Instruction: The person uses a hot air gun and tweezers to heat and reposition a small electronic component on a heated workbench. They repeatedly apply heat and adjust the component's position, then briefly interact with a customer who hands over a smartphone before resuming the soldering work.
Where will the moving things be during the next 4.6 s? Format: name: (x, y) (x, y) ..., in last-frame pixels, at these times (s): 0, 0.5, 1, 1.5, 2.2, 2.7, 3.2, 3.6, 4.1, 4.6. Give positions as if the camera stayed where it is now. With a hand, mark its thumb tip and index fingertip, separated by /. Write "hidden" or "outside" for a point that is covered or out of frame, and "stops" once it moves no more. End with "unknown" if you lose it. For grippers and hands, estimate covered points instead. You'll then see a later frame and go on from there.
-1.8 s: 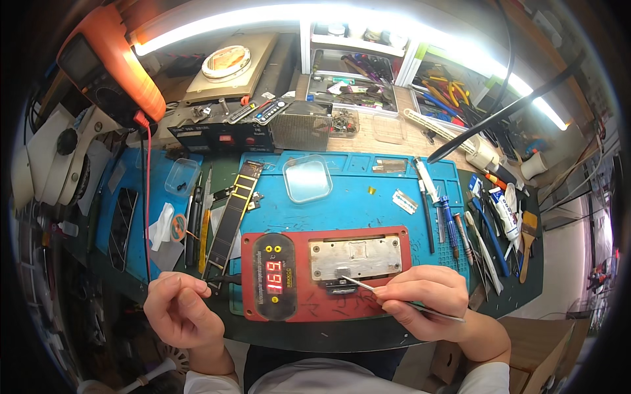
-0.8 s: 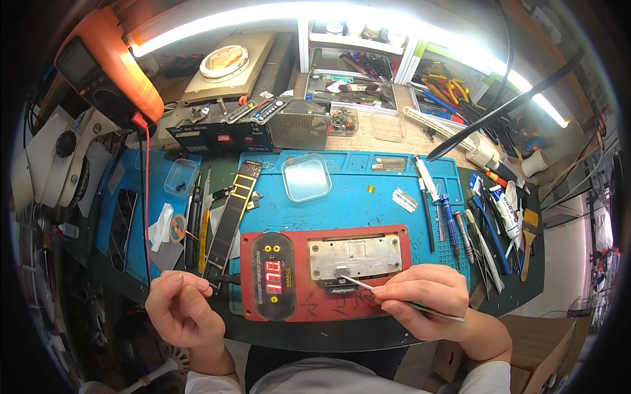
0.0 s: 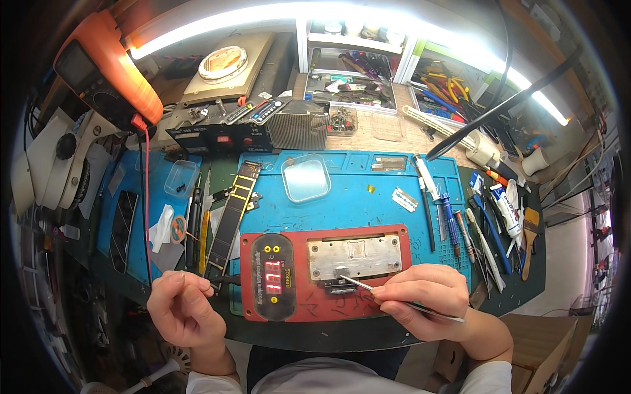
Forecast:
left hand: (190, 285)/(175, 272) (191, 285)/(176, 272) (188, 286)/(178, 271) (190, 286)/(179, 268) (300, 309)/(314, 297) (314, 314)/(330, 298) (316, 316)/(329, 306) (315, 316)/(332, 305) (316, 316)/(333, 304) (304, 309)/(317, 293)

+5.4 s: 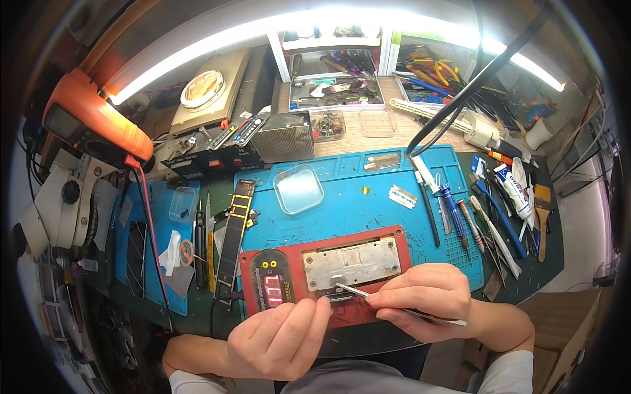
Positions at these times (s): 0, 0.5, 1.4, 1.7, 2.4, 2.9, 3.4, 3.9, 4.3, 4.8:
left hand: (307, 317)/(319, 301) (307, 317)/(319, 301) (253, 291)/(244, 280) (179, 300)/(173, 289) (221, 324)/(208, 316) (220, 324)/(204, 312) stops
right hand: (378, 313)/(374, 299) (378, 312)/(374, 299) (379, 311)/(376, 298) (378, 308)/(375, 297) (383, 301)/(378, 293) stops

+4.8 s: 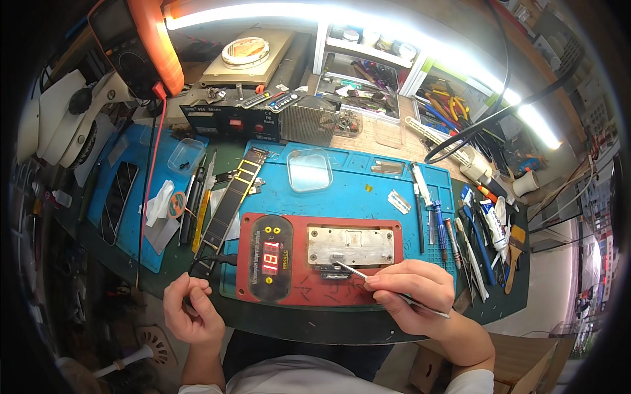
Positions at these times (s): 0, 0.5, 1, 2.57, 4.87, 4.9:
left hand: (193, 289)/(181, 270) (194, 288)/(181, 271) (194, 315)/(201, 301) (158, 192)/(186, 171) (182, 189)/(206, 174) (183, 189)/(205, 174)

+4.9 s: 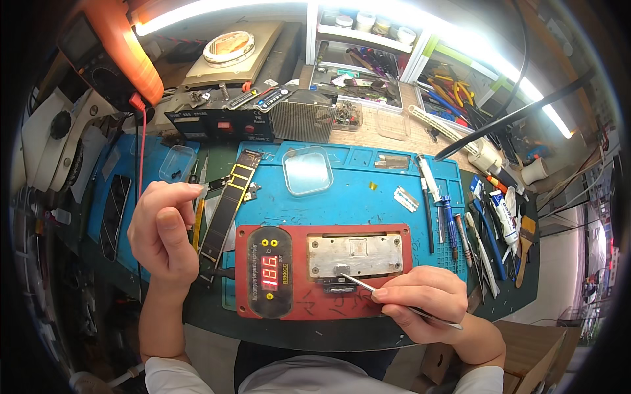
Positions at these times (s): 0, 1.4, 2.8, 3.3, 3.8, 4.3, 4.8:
metal tweezers: (402, 303) hidden (401, 302) (399, 305) (399, 306) (415, 301) (434, 282)
small black electronic component with silver module: (340, 283) (340, 283) (340, 283) (340, 283) (340, 283) (342, 287) (324, 221)

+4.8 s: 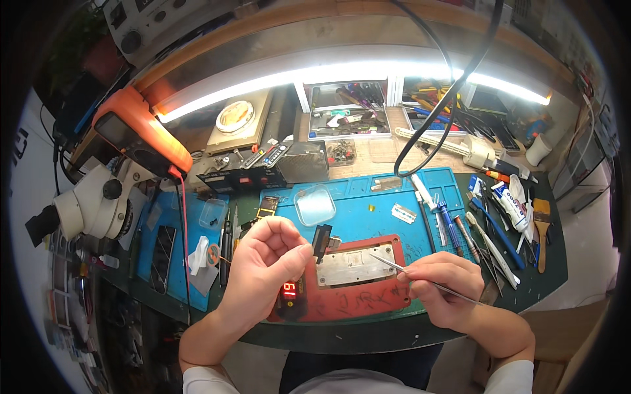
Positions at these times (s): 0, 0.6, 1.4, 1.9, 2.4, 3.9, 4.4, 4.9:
metal tweezers: (426, 280) (427, 273) (428, 272) (427, 272) hidden (425, 281) (429, 282) (487, 252)
small black electronic component with silver module: (322, 241) (307, 237) (302, 235) (300, 235) (307, 240) (295, 299) (291, 300) (303, 299)
left hand: (303, 251)/(291, 235) (290, 243)/(297, 226) (285, 242)/(294, 222) (283, 241)/(294, 220) (292, 248)/(298, 230) (284, 310)/(294, 281) (282, 307)/(286, 283) (294, 307)/(296, 282)

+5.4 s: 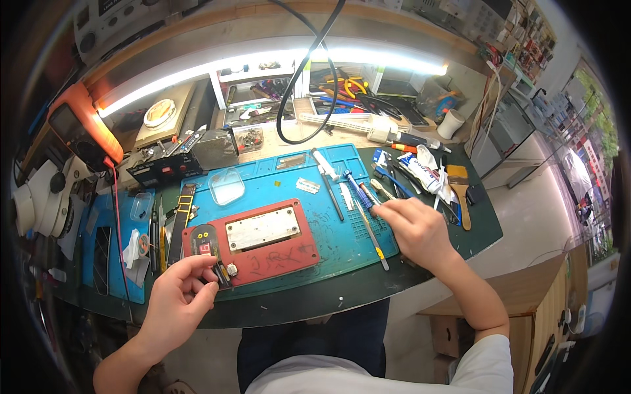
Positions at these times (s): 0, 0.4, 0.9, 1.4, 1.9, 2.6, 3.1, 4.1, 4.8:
small black electronic component with silver module: (224, 273) (227, 271) (234, 273) (242, 276) stops
black-handled craft knife with white collar: (333, 196) (346, 197) (367, 198) (286, 290) (293, 294) (292, 294) (292, 296) (291, 298) (289, 302)
left hand: (214, 288)/(214, 264) (211, 288)/(208, 276) (249, 299)/(222, 268) (251, 296)/(232, 278) (251, 297)/(236, 283) (247, 293)/(234, 282) stops
right hand: (391, 221)/(379, 210) (336, 204)/(331, 191) (358, 209)/(347, 193) (277, 297)/(261, 283) (276, 300)/(267, 286) stops

